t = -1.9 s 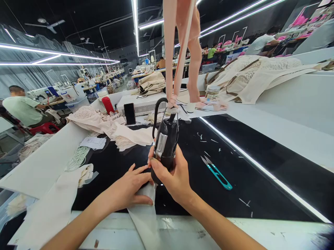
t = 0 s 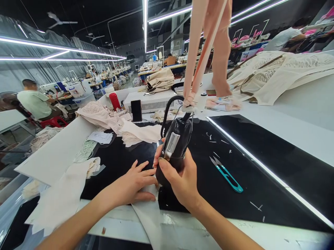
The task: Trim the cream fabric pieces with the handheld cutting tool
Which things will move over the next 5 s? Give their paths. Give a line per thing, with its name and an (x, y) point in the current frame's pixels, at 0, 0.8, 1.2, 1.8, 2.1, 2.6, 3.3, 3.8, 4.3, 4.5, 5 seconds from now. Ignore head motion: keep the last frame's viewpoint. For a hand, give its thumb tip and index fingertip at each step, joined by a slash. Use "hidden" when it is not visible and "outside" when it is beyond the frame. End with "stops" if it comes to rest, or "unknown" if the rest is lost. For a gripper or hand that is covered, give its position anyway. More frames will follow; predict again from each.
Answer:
black handheld cutting tool: (174, 148) (181, 152) (191, 142) (207, 149) (217, 153) (200, 136) (175, 128) (181, 130) (185, 130) (188, 134) (182, 137)
cream fabric piece: (149, 215) (151, 211) (149, 205) (151, 199) (152, 199) (152, 200) (153, 199) (152, 200) (149, 200) stops
left hand: (152, 201)/(162, 189) (149, 189)/(150, 190) (144, 194)/(159, 191) (158, 175)/(164, 175) (158, 176)/(161, 177) (157, 178)/(161, 177) (157, 178)/(162, 179) (157, 178)/(161, 179) (157, 179)/(160, 178) (161, 183)/(162, 182) (158, 186)/(163, 188)
right hand: (158, 156)/(162, 151) (162, 158)/(166, 153) (171, 151)/(176, 138) (189, 158)/(189, 143) (195, 162)/(194, 146) (179, 143)/(184, 132) (160, 136)/(166, 127) (164, 138)/(170, 128) (167, 138)/(173, 129) (170, 140)/(175, 130) (164, 145)/(169, 134)

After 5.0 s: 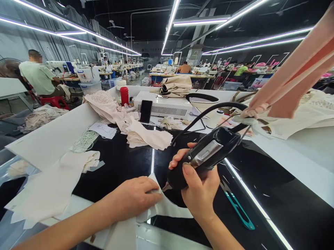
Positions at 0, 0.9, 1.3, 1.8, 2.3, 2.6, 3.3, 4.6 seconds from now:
black handheld cutting tool: (205, 156) (254, 174) (281, 195) (281, 189) (246, 177) (232, 172) (257, 165) (266, 157)
cream fabric piece: (144, 210) (145, 212) (148, 202) (149, 201) (148, 201) (149, 200) (161, 203) (149, 185)
left hand: (155, 197)/(161, 199) (157, 199)/(162, 199) (163, 208)/(170, 209) (161, 210)/(171, 210) (163, 210)/(173, 208) (163, 211)/(174, 207) (158, 193)/(164, 195) (153, 159)/(148, 171)
right hand: (180, 159)/(187, 147) (208, 170)/(214, 156) (209, 184)/(220, 168) (203, 176)/(213, 169) (192, 170)/(203, 159) (186, 166)/(195, 158) (189, 163)/(197, 157) (154, 156)/(146, 163)

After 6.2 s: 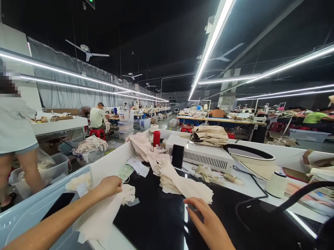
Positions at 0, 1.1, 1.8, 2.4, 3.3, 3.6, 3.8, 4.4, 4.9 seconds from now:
black handheld cutting tool: (321, 233) (321, 233) (321, 233) (321, 233) (321, 233) (321, 233) (321, 233) (321, 233) (285, 235)
cream fabric piece: hidden (102, 206) outside outside (177, 234) (177, 236) (177, 237) (179, 242) (180, 246)
right hand: (188, 206)/(183, 203) outside outside outside (217, 235)/(197, 220) (225, 243)/(196, 219) (214, 244)/(195, 230) (261, 230)/(326, 215) (242, 225)/(269, 223)

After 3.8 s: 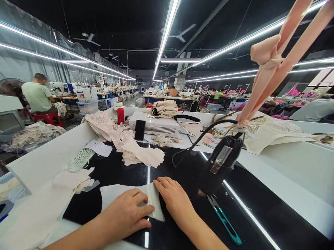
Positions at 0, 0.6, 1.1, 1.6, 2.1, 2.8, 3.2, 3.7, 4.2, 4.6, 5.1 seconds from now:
black handheld cutting tool: (220, 164) (220, 164) (208, 174) (209, 196) (202, 194) (203, 194) (203, 194) (200, 193) (203, 190) (201, 190) (200, 190)
left hand: (149, 227)/(154, 211) (147, 230)/(154, 220) (161, 241)/(158, 241) (158, 231)/(159, 240) (161, 231)/(161, 239) (161, 223)/(164, 229) (158, 228)/(162, 232) (158, 234)/(161, 235) stops
right hand: (163, 186)/(152, 183) (191, 171)/(224, 149) (180, 172)/(196, 164) (185, 197)/(202, 172) (179, 194)/(195, 173) (177, 194)/(195, 173) (178, 193)/(196, 173) (179, 194)/(196, 172) (186, 189)/(200, 170) (182, 191)/(198, 170) (181, 191)/(196, 170)

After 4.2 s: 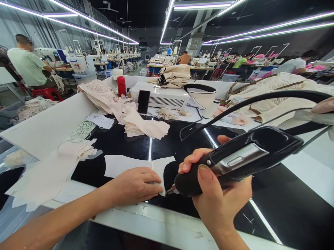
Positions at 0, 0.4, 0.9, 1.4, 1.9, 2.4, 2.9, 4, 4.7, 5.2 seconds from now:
black handheld cutting tool: (236, 161) (230, 161) (229, 161) (222, 162) (245, 147) (230, 140) (226, 140) (231, 146) (238, 145) (222, 139)
cream fabric piece: (138, 167) (138, 168) (138, 168) (138, 168) (138, 175) (135, 176) (135, 176) (137, 177) (139, 176) (140, 175)
left hand: (159, 193)/(163, 193) (160, 193)/(164, 194) (160, 193)/(163, 193) (161, 195)/(163, 196) (163, 189)/(168, 189) (167, 178)/(173, 174) (170, 179)/(174, 174) (168, 176)/(173, 174) (161, 178)/(165, 177) (163, 178)/(166, 178)
right hand: (198, 159)/(218, 139) (193, 160)/(215, 139) (191, 160)/(213, 139) (187, 160)/(208, 140) (211, 143)/(227, 143) (202, 137)/(216, 135) (200, 137)/(213, 135) (203, 142)/(217, 140) (207, 141)/(223, 139) (196, 137)/(214, 125)

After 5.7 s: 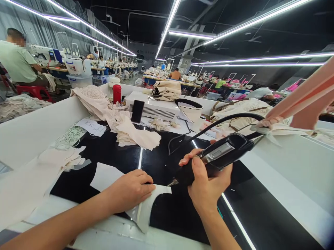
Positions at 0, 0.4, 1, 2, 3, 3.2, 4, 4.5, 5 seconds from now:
black handheld cutting tool: (214, 157) (219, 160) (220, 163) (224, 173) (219, 169) (208, 162) (197, 158) (204, 166) (196, 160)
left hand: (151, 191)/(155, 191) (152, 191)/(155, 191) (150, 191)/(155, 189) (140, 191)/(154, 192) (158, 222)/(159, 194) (158, 223)/(159, 194) (158, 224)/(160, 198) (153, 225)/(154, 201) (154, 225)/(154, 201)
right hand: (192, 152)/(208, 143) (194, 154)/(210, 145) (193, 159)/(209, 150) (193, 165)/(209, 169) (189, 163)/(203, 163) (183, 157)/(195, 157) (176, 154)/(186, 153) (176, 163)/(189, 162) (172, 157)/(185, 157)

